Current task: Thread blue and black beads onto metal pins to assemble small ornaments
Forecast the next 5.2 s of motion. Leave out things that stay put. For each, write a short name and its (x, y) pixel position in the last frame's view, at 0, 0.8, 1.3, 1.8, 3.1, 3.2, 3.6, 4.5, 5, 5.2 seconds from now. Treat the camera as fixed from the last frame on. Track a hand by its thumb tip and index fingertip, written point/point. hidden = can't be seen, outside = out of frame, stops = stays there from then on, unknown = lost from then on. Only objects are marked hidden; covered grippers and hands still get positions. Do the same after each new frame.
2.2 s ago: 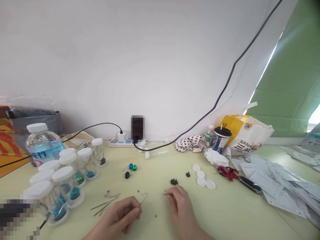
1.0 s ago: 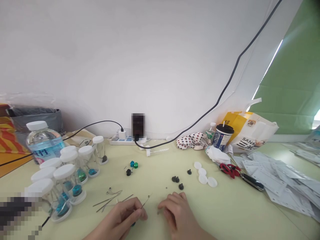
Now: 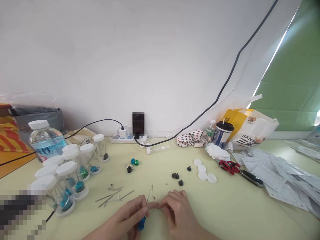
left hand: (148, 206)/(143, 219) (147, 207)/(141, 219) (149, 207)/(141, 219) (148, 207)/(141, 218) (148, 204)/(141, 216) (148, 204)/(141, 216) (148, 204)/(141, 217) (147, 201)/(140, 212) stops

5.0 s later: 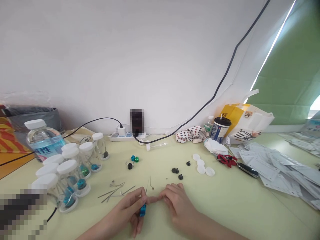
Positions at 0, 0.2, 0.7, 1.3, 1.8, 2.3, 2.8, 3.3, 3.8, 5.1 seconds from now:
blue bead on metal pin: (143, 209) (143, 210) (142, 205) (143, 204) (144, 204) (144, 197) (144, 199) stops
thin metal hex key: (162, 199) (161, 198) (160, 199) (159, 200) (161, 197) (153, 191) (151, 198) stops
left hand: (149, 194)/(142, 205) (149, 194)/(143, 205) (148, 190)/(142, 200) (147, 190)/(143, 200) (146, 190)/(150, 202) (146, 198)/(147, 198) (149, 203)/(144, 200) stops
right hand: (167, 199)/(160, 204) (167, 199)/(160, 203) (165, 201)/(157, 202) (163, 200)/(159, 204) (160, 196)/(160, 202) (154, 191)/(152, 197) (150, 197)/(149, 202) (152, 196)/(150, 201) stops

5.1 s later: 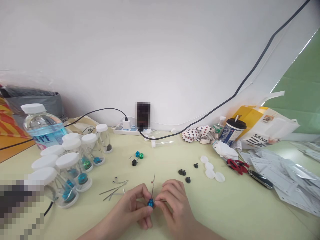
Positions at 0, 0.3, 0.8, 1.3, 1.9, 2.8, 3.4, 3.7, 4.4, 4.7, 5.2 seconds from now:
thin metal hex key: (159, 201) (159, 201) (158, 201) (156, 203) (156, 203) (156, 203) (156, 202) (157, 200) (158, 202) (162, 194) (159, 197)
right hand: (160, 199)/(158, 205) (161, 199)/(158, 206) (162, 199)/(159, 207) (163, 205)/(158, 209) (161, 206)/(156, 211) (162, 203)/(157, 207) (163, 201)/(157, 208) (166, 199)/(158, 206) (165, 202)/(162, 207) (167, 194)/(163, 201) (164, 196)/(161, 203)

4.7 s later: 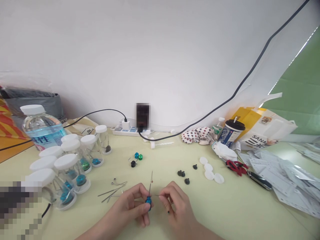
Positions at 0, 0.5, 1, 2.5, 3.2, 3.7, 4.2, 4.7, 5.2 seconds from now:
thin metal hex key: (161, 195) (158, 199) (157, 200) stops
left hand: (152, 203)/(147, 200) (152, 204)/(148, 201) (152, 205)/(148, 201) (153, 207)/(147, 204) (153, 211)/(147, 207) (152, 209)/(147, 204) stops
right hand: (166, 196)/(162, 202) (163, 198)/(160, 204) (163, 201)/(158, 206) (163, 199)/(159, 206) (163, 203)/(158, 207) (165, 199)/(159, 204) (163, 199)/(160, 205) stops

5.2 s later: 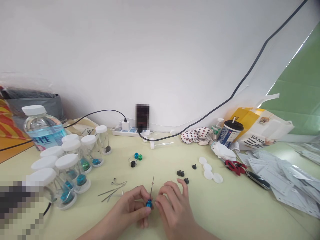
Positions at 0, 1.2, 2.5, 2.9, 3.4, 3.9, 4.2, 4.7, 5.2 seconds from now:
blue bead on metal pin: (149, 203) (149, 204) (149, 206) (150, 206) (149, 207) (150, 213) stops
thin metal hex key: (155, 201) (154, 203) (154, 204) (155, 204) (165, 189) (156, 200) stops
left hand: (151, 208)/(147, 203) (151, 208)/(147, 204) (152, 210)/(147, 206) (153, 211)/(148, 207) (151, 212)/(152, 206) (152, 224)/(153, 215) (154, 228)/(155, 217) (153, 226)/(154, 214) (154, 225)/(154, 215)
right hand: (162, 200)/(159, 206) (162, 201)/(159, 209) (162, 202)/(158, 209) (162, 204)/(159, 209) (171, 192)/(167, 197) (160, 204)/(156, 207) (158, 203)/(154, 205) (158, 201)/(153, 202) (157, 202)/(153, 202)

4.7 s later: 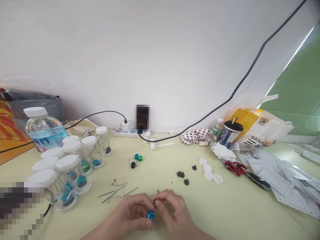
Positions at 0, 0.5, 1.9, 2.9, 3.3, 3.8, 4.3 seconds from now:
blue bead on metal pin: (150, 215) (151, 214) (147, 199) (148, 202) (148, 201) (146, 188) (143, 192)
thin metal hex key: (155, 201) (156, 201) (156, 199) (155, 200) (155, 197) (152, 182) (150, 187)
left hand: (153, 227)/(154, 215) (154, 226)/(154, 216) (148, 205)/(149, 199) (150, 208)/(148, 202) (151, 207)/(148, 202) (148, 195)/(147, 191) (146, 192)/(146, 192)
right hand: (158, 203)/(153, 203) (158, 204)/(153, 203) (161, 202)/(157, 208) (162, 201)/(158, 204) (163, 197)/(157, 200) (155, 185)/(150, 187) (151, 184)/(148, 187)

